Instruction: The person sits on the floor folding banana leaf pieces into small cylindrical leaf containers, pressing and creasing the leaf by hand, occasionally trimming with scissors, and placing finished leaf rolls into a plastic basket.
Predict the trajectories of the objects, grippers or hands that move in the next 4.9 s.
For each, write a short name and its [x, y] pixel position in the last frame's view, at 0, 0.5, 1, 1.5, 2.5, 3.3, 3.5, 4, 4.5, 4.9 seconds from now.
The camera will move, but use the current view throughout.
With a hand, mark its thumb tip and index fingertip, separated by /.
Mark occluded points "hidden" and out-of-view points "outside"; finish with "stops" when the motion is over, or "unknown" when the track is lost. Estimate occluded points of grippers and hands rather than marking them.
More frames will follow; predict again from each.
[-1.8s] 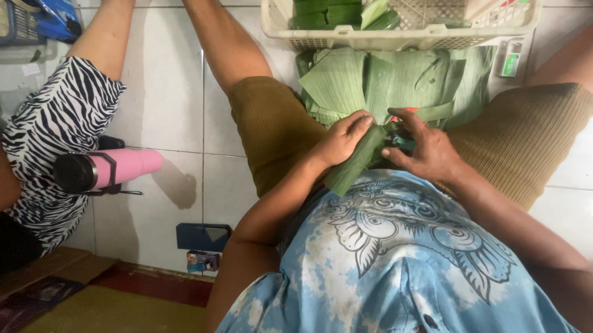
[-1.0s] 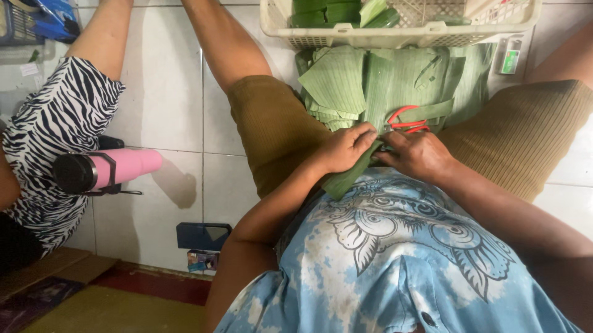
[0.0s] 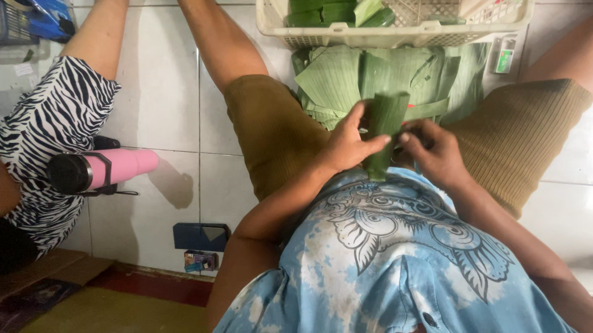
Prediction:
green banana leaf parcel: [385, 132] [380, 157] [380, 164] [381, 167] [367, 154] [361, 122] [365, 106] [389, 71] [446, 22] [446, 22]
small teal stapler: [417, 153] [415, 157] hidden hidden [397, 146] [423, 116] [423, 118] [423, 122] [395, 109] [377, 100]
left hand: [388, 138]/[382, 102] [376, 133]/[385, 125] [384, 145]/[378, 130] [386, 149]/[379, 142] [376, 128]/[376, 128] [341, 97]/[364, 94] [353, 86]/[366, 76] [328, 94]/[326, 86] [324, 90]/[304, 77] [331, 91]/[332, 82]
right hand: [403, 139]/[403, 130] [395, 129]/[395, 125] [390, 148]/[390, 137] [394, 148]/[394, 137] [385, 161]/[391, 127] [425, 102]/[414, 81] [395, 107]/[390, 101] [408, 90]/[407, 79] [392, 50]/[389, 50] [359, 105]/[375, 97]

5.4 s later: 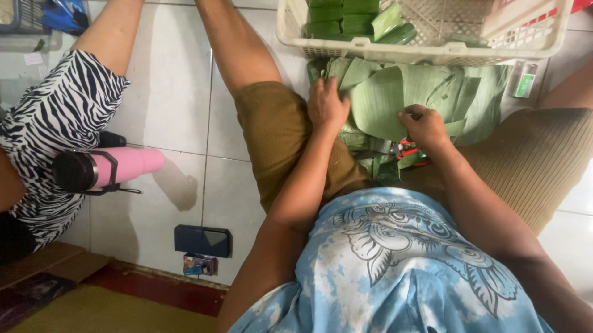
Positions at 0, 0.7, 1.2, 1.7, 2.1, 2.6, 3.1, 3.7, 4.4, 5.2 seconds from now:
small teal stapler: [414, 116] [404, 129] [396, 140] [388, 116] [390, 116] [392, 115] [393, 114] hidden hidden hidden
banana leaf sheet: [378, 104] [352, 100] [362, 126] [367, 115] [371, 120] [376, 114] [372, 121] [354, 136] [357, 143] [369, 125]
short leaf-wrapped roll: [398, 35] [398, 35] [398, 35] [398, 35] [398, 35] [398, 35] [398, 35] [394, 67] [403, 62] [419, 31]
narrow banana leaf wrapper: [386, 20] [386, 20] [386, 20] [386, 20] [386, 20] [386, 20] [386, 20] [387, 44] [400, 56] [406, 27]
left hand: [349, 94]/[335, 77] [333, 82]/[329, 87] [340, 102]/[340, 94] [354, 103]/[353, 91] [364, 109]/[346, 93] [372, 111]/[369, 106] [364, 105]/[363, 108] [350, 126]/[354, 120] [354, 134]/[360, 129] [362, 115]/[365, 111]
right hand: [398, 115]/[401, 114] [378, 120]/[378, 121] [382, 108]/[376, 103] [372, 115]/[377, 95] [371, 118]/[376, 110] [376, 113]/[377, 104] [377, 116]/[380, 101] [411, 90]/[397, 68] [411, 71]/[413, 63] [424, 69]/[426, 46]

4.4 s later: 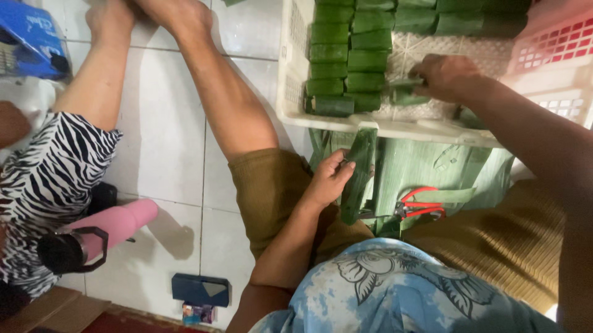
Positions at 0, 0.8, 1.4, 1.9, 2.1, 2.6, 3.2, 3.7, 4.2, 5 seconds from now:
small teal stapler: hidden hidden hidden [440, 189] [444, 183] hidden hidden [424, 204] [442, 189] [417, 192]
banana leaf sheet: [358, 174] [370, 155] [388, 182] [386, 192] [387, 207] [382, 197] hidden hidden hidden [388, 174]
short leaf-wrapped roll: [408, 93] [428, 82] [393, 180] [404, 187] [400, 194] [401, 194] [387, 189] [405, 189] [436, 160] hidden
narrow banana leaf wrapper: [404, 86] [414, 74] [398, 173] [412, 164] [423, 165] [416, 167] [390, 181] [390, 174] [376, 116] hidden
left hand: [355, 164]/[360, 158] [363, 145]/[366, 140] [380, 153]/[387, 144] [396, 162]/[399, 164] [403, 198]/[403, 177] [391, 166]/[400, 163] [387, 183]/[389, 172] [394, 171]/[378, 166] [370, 125]/[362, 111] [389, 181]/[395, 163]
right hand: [414, 94]/[416, 84] [430, 106]/[432, 82] [417, 175]/[417, 164] [420, 178]/[430, 176] [420, 176]/[432, 171] [403, 206]/[402, 197] [396, 189]/[401, 173] [400, 189]/[403, 170] [441, 159]/[444, 147] [397, 174]/[397, 159]

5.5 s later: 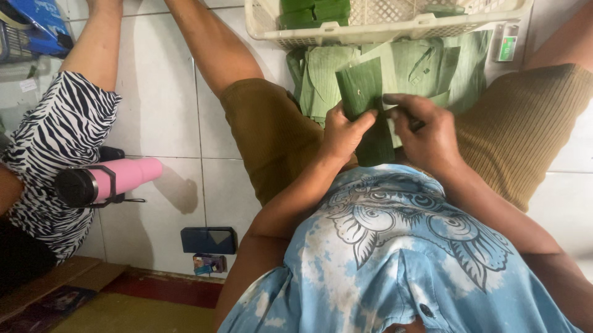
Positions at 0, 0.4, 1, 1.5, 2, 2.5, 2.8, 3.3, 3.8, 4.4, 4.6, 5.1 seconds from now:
small teal stapler: [415, 125] [414, 132] [412, 143] [410, 137] [414, 142] [419, 146] [414, 148] [407, 152] [400, 155] [398, 141] [393, 142] [400, 119]
banana leaf sheet: [367, 106] [366, 103] [375, 125] [380, 140] [380, 152] [384, 149] [383, 150] [381, 153] [363, 147] [355, 164] [354, 166] [354, 157]
left hand: [373, 112]/[372, 104] [375, 117]/[373, 86] [381, 117]/[375, 99] [371, 103]/[374, 102] [373, 115]/[378, 108] [366, 109]/[376, 108] [377, 110]/[381, 108] [379, 112]/[381, 114] [364, 108]/[377, 116] [374, 126]/[375, 126] [375, 130]/[376, 127] [367, 120]/[373, 129]
right hand: [395, 114]/[390, 96] [368, 129]/[380, 91] [391, 114]/[392, 91] [386, 103]/[383, 101] [389, 118]/[389, 110] [395, 115]/[395, 110] [392, 116]/[394, 108] [392, 113]/[392, 108] [400, 127]/[391, 121] [386, 156]/[389, 121] [383, 156]/[387, 125] [391, 135]/[388, 107]

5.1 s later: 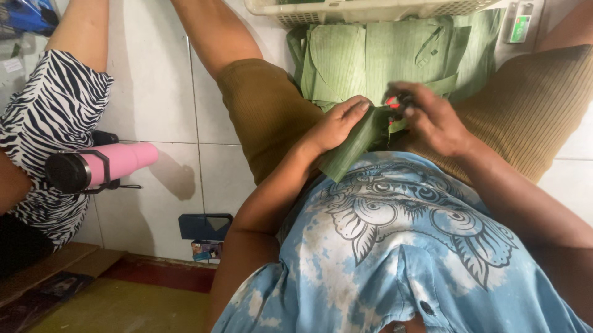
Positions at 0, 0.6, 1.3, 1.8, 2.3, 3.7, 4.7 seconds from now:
small teal stapler: [404, 104] [422, 126] hidden hidden hidden [397, 137] hidden
banana leaf sheet: [355, 143] [376, 76] [385, 129] [382, 148] [383, 142] [367, 136] [363, 152]
left hand: [369, 106]/[375, 114] [380, 100]/[373, 65] [383, 110]/[386, 103] [383, 129]/[386, 120] [368, 120]/[375, 116] [369, 107]/[374, 112] [379, 125]/[375, 123]
right hand: [395, 120]/[392, 92] [401, 125]/[409, 94] [399, 111]/[401, 98] [400, 127]/[399, 116] [399, 130]/[397, 119] [400, 118]/[393, 103] [381, 149]/[387, 122]

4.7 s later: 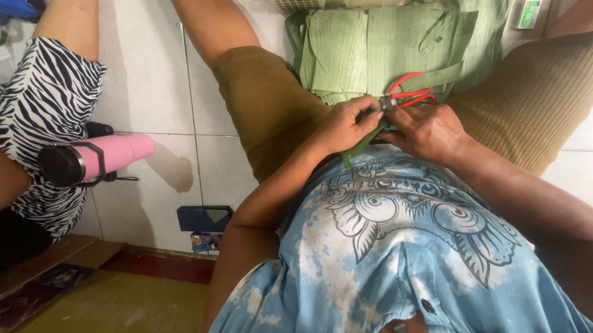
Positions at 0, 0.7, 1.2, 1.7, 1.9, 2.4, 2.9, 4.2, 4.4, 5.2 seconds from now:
small teal stapler: hidden hidden [416, 98] outside [366, 66] [368, 60] [369, 98] [437, 19] hidden hidden
banana leaf sheet: [363, 143] [375, 92] [379, 55] [431, 1] outside outside outside hidden hidden hidden
banana leaf sheet: hidden hidden [346, 61] [346, 61] [344, 57] [335, 52] [305, 62] [372, 89] [375, 102] [378, 116]
left hand: [379, 115]/[376, 113] [365, 60]/[381, 52] [334, 57]/[329, 49] [331, 68]/[316, 51] [329, 65]/[316, 45] [325, 50]/[323, 53] [271, 81]/[281, 59] [369, 88]/[368, 91] [373, 98]/[372, 96] [374, 119]/[374, 113]
right hand: [382, 140]/[388, 112] [399, 101]/[399, 87] [397, 64]/[396, 53] outside [350, 63]/[347, 54] [356, 61]/[359, 54] [348, 72]/[342, 60] [416, 17]/[412, 4] outside outside

